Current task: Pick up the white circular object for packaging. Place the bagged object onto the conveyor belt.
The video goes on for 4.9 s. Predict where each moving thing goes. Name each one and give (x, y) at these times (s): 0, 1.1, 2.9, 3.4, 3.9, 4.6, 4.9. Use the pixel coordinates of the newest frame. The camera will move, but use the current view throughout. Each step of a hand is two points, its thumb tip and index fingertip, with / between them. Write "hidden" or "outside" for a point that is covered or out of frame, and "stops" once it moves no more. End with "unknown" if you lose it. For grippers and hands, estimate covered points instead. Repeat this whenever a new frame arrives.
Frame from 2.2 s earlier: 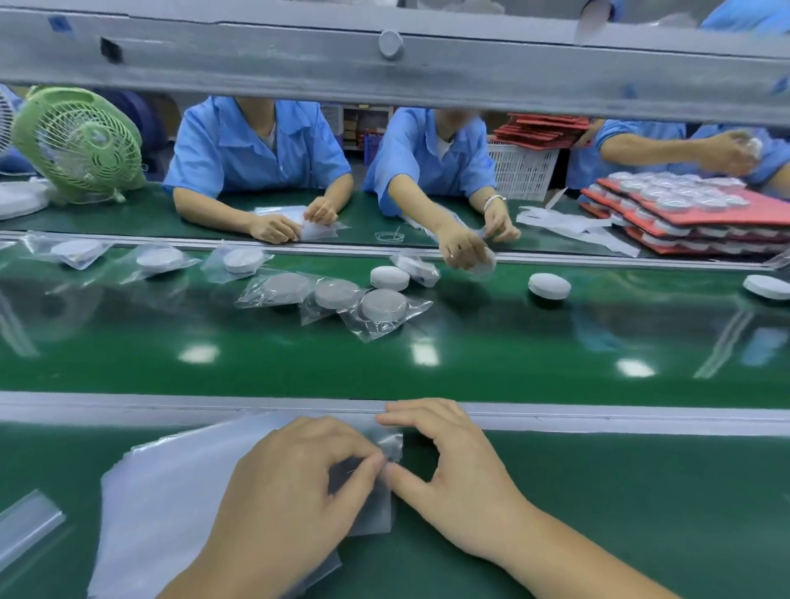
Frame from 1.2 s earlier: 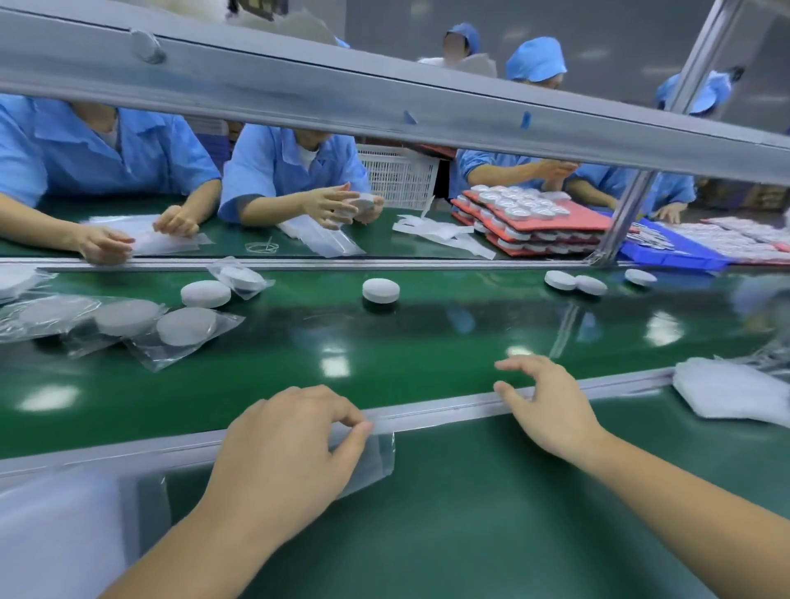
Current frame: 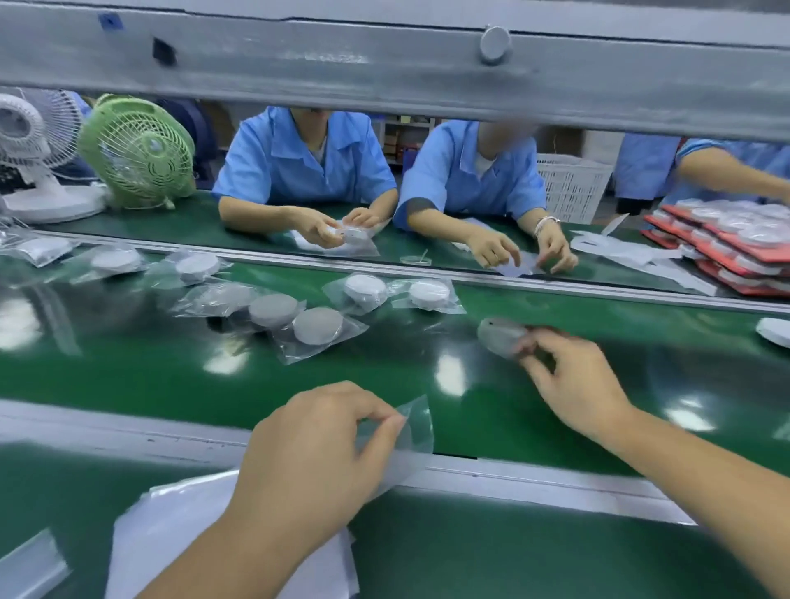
white round disc: (504, 337) (442, 332) hidden hidden hidden hidden hidden
clear plastic bag: (397, 445) (439, 343) hidden hidden hidden hidden hidden
clear plastic bag: (30, 568) (30, 568) (30, 568) (142, 524) (252, 481) (370, 520) (311, 540)
stack of clear plastic bags: (191, 537) (191, 537) outside outside stops
left hand: (402, 414)/(399, 420) (389, 515)/(388, 452) outside/(356, 550) unknown
right hand: (521, 357)/(507, 343) (462, 328)/(450, 324) (391, 580)/(368, 533) (384, 583)/(368, 554) outside/(369, 500) (424, 518)/(412, 520) (351, 577)/(343, 595)

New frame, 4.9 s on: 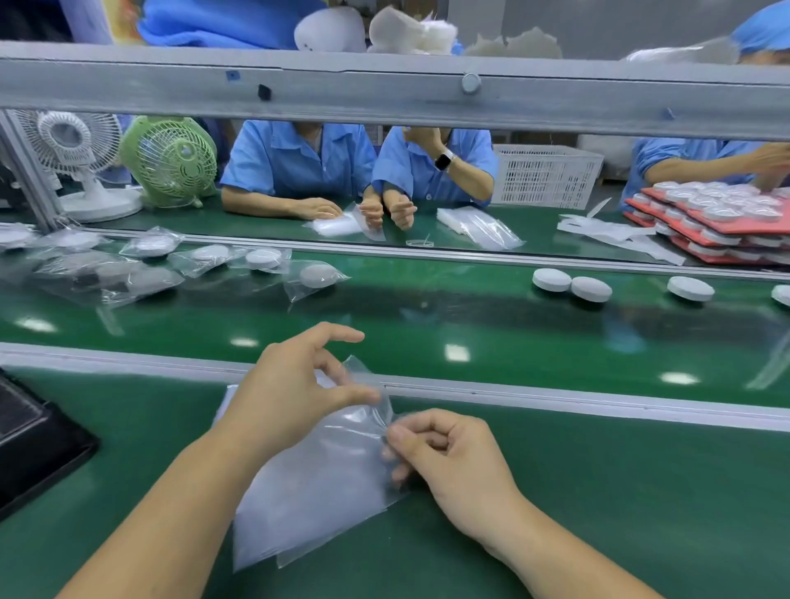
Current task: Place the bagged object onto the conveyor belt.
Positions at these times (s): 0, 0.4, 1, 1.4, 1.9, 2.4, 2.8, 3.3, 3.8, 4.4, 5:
clear plastic bag: hidden hidden hidden hidden hidden hidden (370, 420) (427, 467) (455, 438) (453, 425) (379, 441)
stack of clear plastic bags: (315, 482) (314, 479) (311, 471) (312, 469) (321, 457) (321, 462) (300, 461) (300, 461) (300, 461) (300, 461) (291, 470)
left hand: (384, 399)/(365, 342) (356, 402)/(340, 353) (337, 508)/(322, 399) (339, 477)/(316, 396) (357, 488)/(351, 419) (357, 442)/(359, 452) (369, 436)/(345, 446) (451, 430)/(424, 447) (468, 425)/(449, 454) (483, 440)/(469, 449) (378, 441)/(347, 380)
right hand: (389, 431)/(386, 435) (388, 443)/(380, 433) (349, 502)/(353, 443) (353, 501)/(354, 444) (351, 486)/(359, 431) (386, 442)/(380, 424) (441, 399)/(440, 455) (552, 379)/(514, 390) (477, 378)/(463, 364) (499, 382)/(467, 377) (414, 444)/(408, 420)

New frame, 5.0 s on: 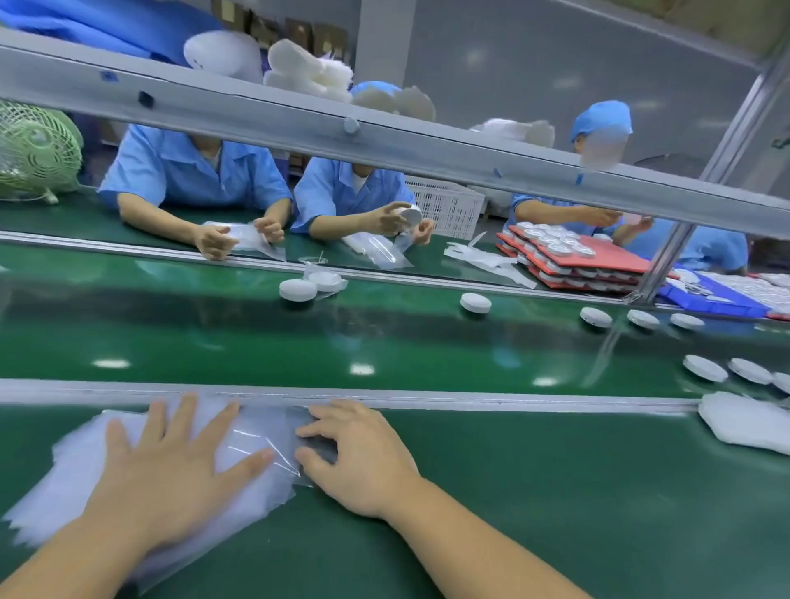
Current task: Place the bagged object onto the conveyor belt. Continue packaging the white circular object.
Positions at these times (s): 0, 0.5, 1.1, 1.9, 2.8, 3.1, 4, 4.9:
white round disc: (705, 368) (705, 368) (705, 368) (705, 368) (705, 368) (705, 368) (705, 368) (547, 356)
clear plastic bag: (265, 451) hidden hidden (333, 451) (346, 468) (352, 471) (390, 442) (375, 427)
stack of clear plastic bags: (160, 482) (192, 492) (216, 493) (170, 480) stops
left hand: (263, 450)/(234, 393) (225, 450)/(194, 397) (255, 452)/(222, 384) (345, 437)/(329, 439) (364, 450)/(370, 438) (368, 453)/(370, 441) (394, 423)/(395, 427) (387, 406)/(390, 408)
right hand: (300, 449)/(297, 428) (298, 466)/(294, 440) (283, 468)/(295, 437) (379, 380)/(362, 385) (369, 394)/(351, 396) (369, 397)/(351, 397) (425, 371)/(421, 358) (549, 372)/(543, 354)

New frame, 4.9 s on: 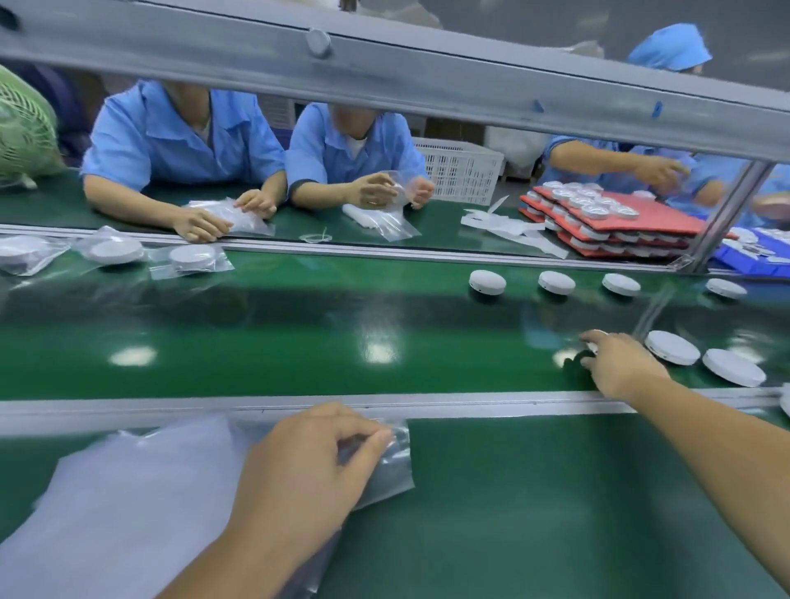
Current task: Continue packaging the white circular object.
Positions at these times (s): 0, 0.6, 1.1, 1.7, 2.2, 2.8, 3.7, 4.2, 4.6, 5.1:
white round disc: (594, 348) (405, 446) (365, 364) (379, 294) (361, 294) (1, 277) stops
white round disc: (671, 347) (671, 347) (671, 347) (671, 347) (671, 347) (555, 343) (341, 390) (377, 292) stops
white round disc: (733, 367) (733, 367) (733, 367) (733, 367) (733, 367) (733, 367) (733, 367) (733, 367) (531, 362) (382, 440)
clear plastic bag: (377, 467) (387, 463) (363, 355) (379, 289) (353, 298) (0, 284) stops
clear plastic bag: hidden hidden hidden (358, 452) (339, 427) (357, 442) (343, 389) (376, 298) stops
left hand: (393, 433)/(398, 434) (404, 421)/(412, 431) (352, 402)/(335, 367) (373, 466)/(379, 461) (369, 444)/(376, 419) (365, 442)/(364, 453) (353, 396)/(336, 372) (366, 446)/(370, 440) (362, 446)/(357, 458) (356, 422)/(358, 432)
right hand: (590, 361)/(583, 340) (437, 436)/(422, 422) (375, 340)/(371, 333) (432, 320)/(419, 319) (365, 316)/(376, 331) (560, 352)/(563, 340) (363, 375)/(362, 365) (411, 314)/(419, 309) (536, 375)/(537, 353) (448, 444)/(420, 432)

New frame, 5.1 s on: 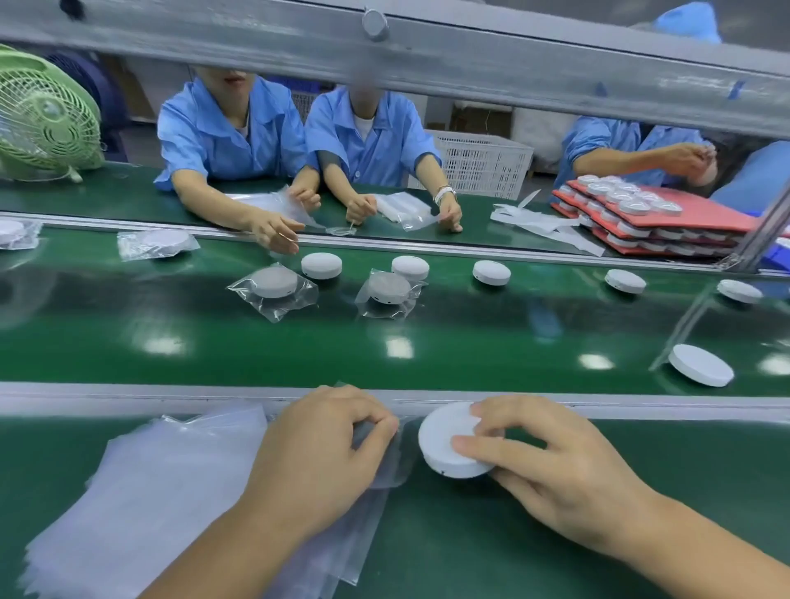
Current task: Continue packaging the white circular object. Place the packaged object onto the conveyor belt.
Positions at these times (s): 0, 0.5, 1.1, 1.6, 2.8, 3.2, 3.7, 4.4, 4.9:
white round disc: (454, 440) (363, 431) (396, 292) stops
white round disc: (700, 364) (700, 364) (700, 364) (475, 380) (436, 409) (364, 401) hidden hidden (377, 314)
clear plastic bag: (385, 447) (374, 422) (394, 299) stops
clear plastic bag: hidden hidden (357, 469) (361, 447) (352, 432) (339, 424) (349, 377) (307, 398) (384, 313)
left hand: (394, 417)/(394, 428) (360, 371)/(364, 354) (385, 461)/(389, 458) (379, 414)/(379, 425) (386, 445)/(393, 441) (395, 406)/(405, 393) (418, 412)/(386, 337) (425, 415)/(388, 329) (349, 484)/(342, 406)
right hand: (488, 444)/(460, 430) (373, 401)/(374, 387) (521, 317)/(537, 310) (493, 401)/(484, 380) (448, 425)/(449, 375) (422, 438)/(427, 429) (386, 387)/(387, 330) (407, 357)/(386, 330) (415, 306)/(407, 303)

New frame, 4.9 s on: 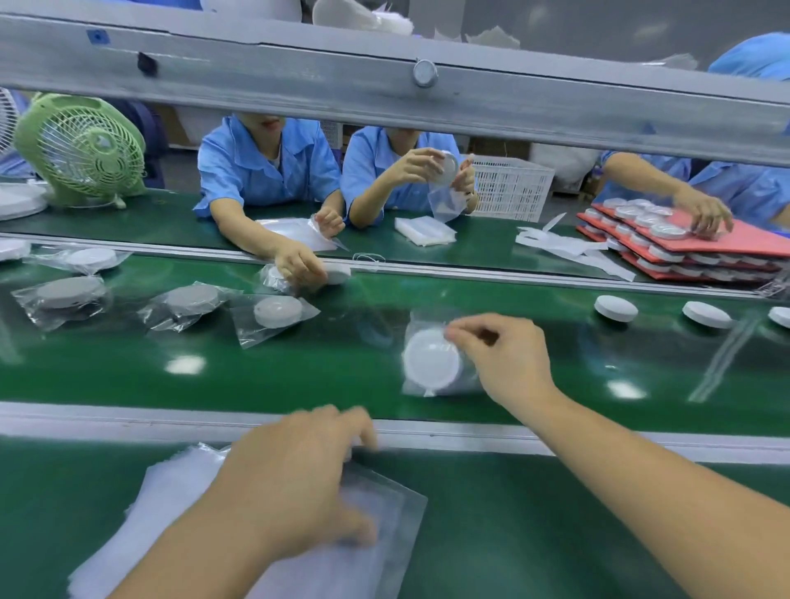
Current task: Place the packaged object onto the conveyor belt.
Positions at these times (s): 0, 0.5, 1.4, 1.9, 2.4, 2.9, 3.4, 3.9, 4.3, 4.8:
white round disc: (432, 358) (427, 314) stops
clear plastic bag: (434, 354) (425, 318) stops
clear plastic bag: (377, 519) (415, 488) (412, 477) (415, 479) (415, 483) (416, 482) (415, 481) stops
left hand: (387, 524)/(377, 440) (426, 491)/(431, 466) (421, 471)/(419, 463) (429, 482)/(428, 465) (435, 490)/(432, 462) (436, 490)/(430, 461) (437, 496)/(429, 474) (435, 489)/(427, 479) stops
right hand: (448, 336)/(441, 332) (458, 339)/(457, 334) (475, 378)/(489, 347) (459, 390)/(463, 364) (464, 387)/(466, 365) (472, 378)/(479, 350) stops

